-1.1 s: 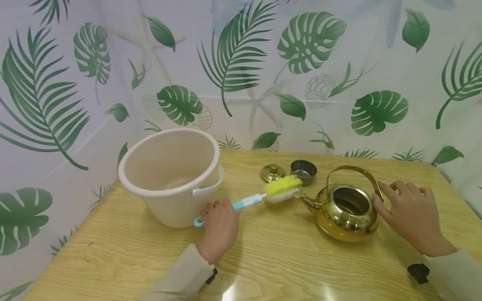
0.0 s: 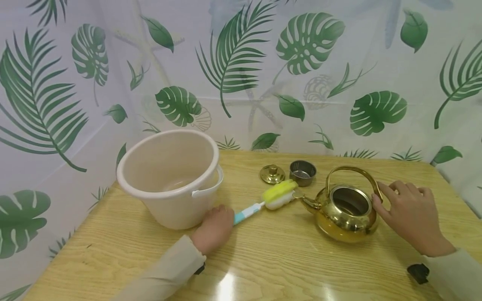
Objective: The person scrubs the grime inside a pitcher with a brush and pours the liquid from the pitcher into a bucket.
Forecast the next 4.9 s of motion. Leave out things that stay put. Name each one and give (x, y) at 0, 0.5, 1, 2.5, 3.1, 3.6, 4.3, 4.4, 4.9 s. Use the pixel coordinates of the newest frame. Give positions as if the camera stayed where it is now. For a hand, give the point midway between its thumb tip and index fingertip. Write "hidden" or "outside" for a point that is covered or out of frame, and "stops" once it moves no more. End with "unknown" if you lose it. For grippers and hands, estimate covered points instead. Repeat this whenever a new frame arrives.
left hand: (237, 219) (239, 225) (267, 201) (334, 188) (334, 186) (328, 193) (334, 203) (333, 206) (332, 208)
right hand: (373, 185) (374, 186) (373, 185) (372, 192) (374, 194) (376, 200) (361, 197) (361, 200) (361, 209)

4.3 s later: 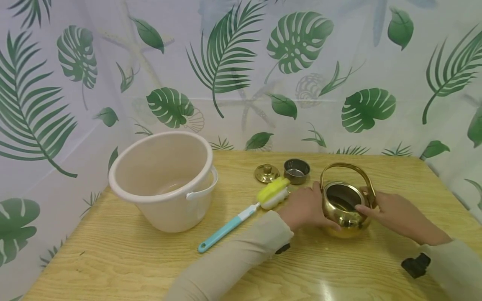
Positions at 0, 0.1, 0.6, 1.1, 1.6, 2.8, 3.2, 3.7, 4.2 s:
golden metal teapot: (343, 208) (343, 209) (343, 208) (343, 209) (342, 199) (339, 165) (333, 147) (316, 126) (282, 118)
left hand: (328, 200) (327, 203) (326, 205) (326, 207) (324, 199) (321, 167) (315, 151) (303, 133) (270, 121)
right hand: (354, 194) (354, 196) (354, 205) (355, 207) (353, 199) (354, 163) (351, 145) (337, 123) (306, 117)

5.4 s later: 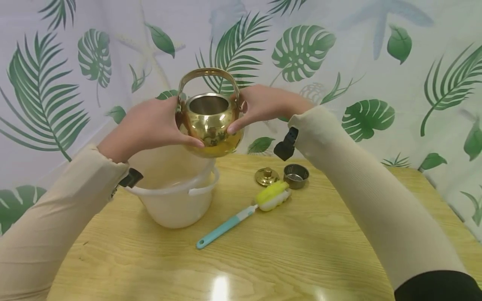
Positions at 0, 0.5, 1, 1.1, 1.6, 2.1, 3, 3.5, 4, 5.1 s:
golden metal teapot: (211, 124) (191, 121) (182, 119) (182, 120) (178, 120) (177, 119) (174, 115) (172, 115) (168, 112) (164, 107)
left hand: (206, 133) (187, 135) (179, 134) (178, 135) (176, 136) (174, 133) (171, 129) (169, 130) (166, 131) (164, 129)
right hand: (236, 121) (219, 120) (212, 121) (211, 122) (209, 125) (208, 126) (206, 124) (203, 126) (200, 124) (196, 120)

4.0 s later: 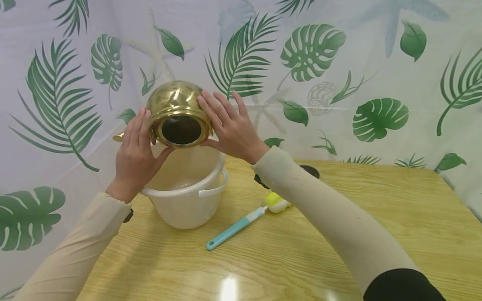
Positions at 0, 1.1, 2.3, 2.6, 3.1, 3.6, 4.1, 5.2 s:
golden metal teapot: (178, 113) (175, 108) (170, 95) (168, 95) (166, 96) (166, 97) (164, 99) (161, 98)
left hand: (177, 132) (174, 130) (168, 117) (167, 117) (166, 118) (165, 119) (163, 122) (161, 120)

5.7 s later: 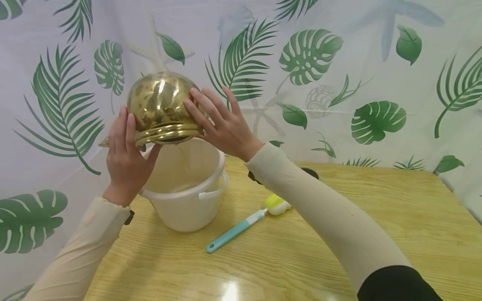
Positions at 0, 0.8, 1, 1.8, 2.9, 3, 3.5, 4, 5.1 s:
right hand: (200, 119) (206, 118) (207, 115) (206, 113) (205, 109) (205, 108) (198, 114) stops

